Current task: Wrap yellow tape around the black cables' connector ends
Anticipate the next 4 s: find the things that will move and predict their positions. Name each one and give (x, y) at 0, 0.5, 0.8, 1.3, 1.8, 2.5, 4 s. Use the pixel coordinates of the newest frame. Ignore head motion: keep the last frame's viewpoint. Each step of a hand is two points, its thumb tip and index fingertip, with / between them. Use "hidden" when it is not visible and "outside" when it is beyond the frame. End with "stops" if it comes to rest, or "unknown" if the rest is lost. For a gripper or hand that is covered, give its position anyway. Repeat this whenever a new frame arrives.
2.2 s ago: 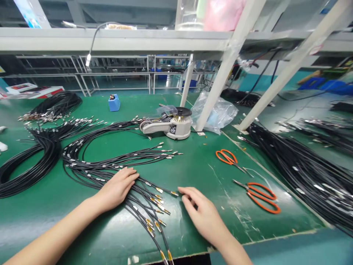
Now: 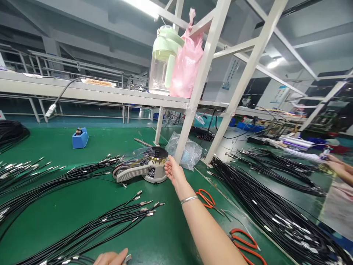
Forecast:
black cable with metal connector: hidden hidden (123, 257) (119, 262) (118, 260) (120, 260) (113, 261)
piece of yellow tape: hidden (168, 161) (139, 258) outside outside outside (114, 259)
right hand: (167, 158)/(166, 160) (169, 157)/(168, 159) (144, 253)/(140, 261) outside outside outside (115, 264)/outside

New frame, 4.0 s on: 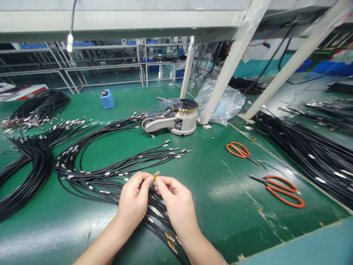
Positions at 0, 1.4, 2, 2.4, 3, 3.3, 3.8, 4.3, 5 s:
black cable with metal connector: (154, 177) (147, 191) (162, 184) (165, 185) (171, 193) (173, 196) (166, 193) (166, 193) hidden
black cable with metal connector: hidden hidden hidden hidden hidden hidden (170, 156) (179, 171) (203, 183)
piece of yellow tape: (155, 177) (148, 190) (165, 184) hidden hidden hidden (175, 198) (175, 198) hidden
left hand: (152, 176)/(155, 183) (150, 191)/(146, 203) (160, 186)/(165, 185) (161, 188)/(169, 183) (167, 194)/(173, 193) (167, 191)/(174, 187) (168, 160)/(170, 166) (172, 175)/(177, 176) (202, 186)/(207, 185)
right hand: (156, 178)/(154, 180) (150, 188)/(147, 189) (169, 184)/(167, 186) (167, 182)/(169, 190) (172, 191)/(173, 198) (175, 197)/(175, 206) (195, 188)/(199, 204) (200, 163)/(197, 165) (210, 154)/(207, 160)

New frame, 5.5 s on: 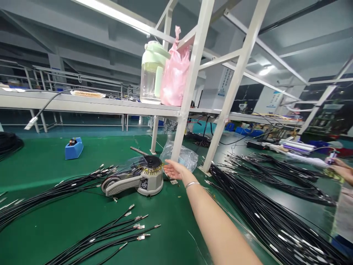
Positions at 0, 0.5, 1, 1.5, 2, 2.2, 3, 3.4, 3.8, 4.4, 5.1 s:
piece of yellow tape: hidden (177, 181) outside outside outside outside outside outside outside outside outside
right hand: (166, 159)/(165, 160) (178, 181)/(175, 184) outside outside outside outside outside outside outside outside outside

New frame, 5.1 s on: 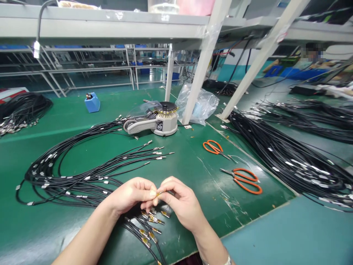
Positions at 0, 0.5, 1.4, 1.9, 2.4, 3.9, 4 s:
black cable with metal connector: (156, 194) (171, 194) (160, 201) hidden hidden hidden hidden
black cable with metal connector: hidden hidden (146, 168) (146, 172) (147, 177) (141, 177) (142, 177)
piece of yellow tape: (157, 194) (173, 195) (176, 205) hidden hidden hidden hidden
piece of yellow tape: hidden hidden hidden hidden (187, 105) (144, 182) (144, 182)
left hand: (160, 194)/(157, 205) (167, 194)/(174, 190) (144, 165)/(145, 170) unknown
right hand: (160, 193)/(159, 195) (180, 198)/(177, 199) (186, 205)/(184, 211) (183, 103)/(181, 105) (195, 94)/(186, 99) (147, 191)/(142, 181) (147, 191)/(142, 181)

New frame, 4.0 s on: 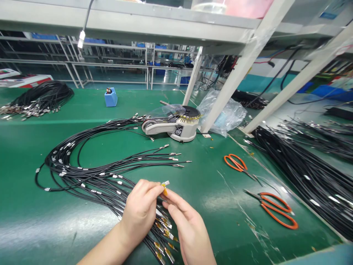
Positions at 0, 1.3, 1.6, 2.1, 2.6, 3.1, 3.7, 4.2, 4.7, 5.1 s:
black cable with metal connector: (163, 185) (161, 186) (157, 183) (160, 187) (159, 187) (159, 188) (159, 192) (164, 199) (174, 215) (170, 208)
piece of yellow tape: (165, 191) (164, 188) (155, 182) (163, 188) (160, 187) (160, 187) (160, 191) (165, 198) hidden hidden
left hand: (155, 190)/(167, 189) (158, 187)/(162, 191) (155, 185)/(157, 188) (157, 188)/(160, 191) (156, 186)/(158, 193) (158, 187)/(157, 195) (163, 192)/(158, 202) (164, 197)/(161, 205) (173, 213)/(171, 225) (177, 167)/(181, 166)
right hand: (168, 201)/(162, 189) (164, 192)/(162, 195) (166, 192)/(163, 195) (163, 189)/(162, 194) (163, 190)/(159, 193) (163, 190)/(159, 191) (162, 192)/(160, 196) (172, 197)/(168, 195) (176, 217)/(176, 225) (189, 213)/(189, 222)

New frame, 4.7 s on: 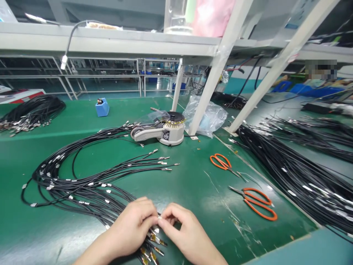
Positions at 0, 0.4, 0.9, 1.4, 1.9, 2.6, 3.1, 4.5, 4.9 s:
black cable with metal connector: hidden (166, 169) (170, 178) (167, 185) (164, 193) (165, 197) (166, 197) (163, 197) (162, 199)
piece of yellow tape: hidden hidden hidden (189, 122) (171, 203) (168, 203) (169, 202) (165, 199) (164, 199)
left hand: (158, 215)/(156, 228) (164, 170)/(168, 170) (167, 179)/(172, 177) unknown
right hand: (160, 219)/(161, 227) (174, 214)/(174, 223) (193, 115)/(191, 117) (196, 110)/(189, 113) (174, 210)/(168, 201) (174, 214)/(169, 202) (174, 213)/(168, 201) (168, 202)/(165, 206) (167, 202)/(164, 207)

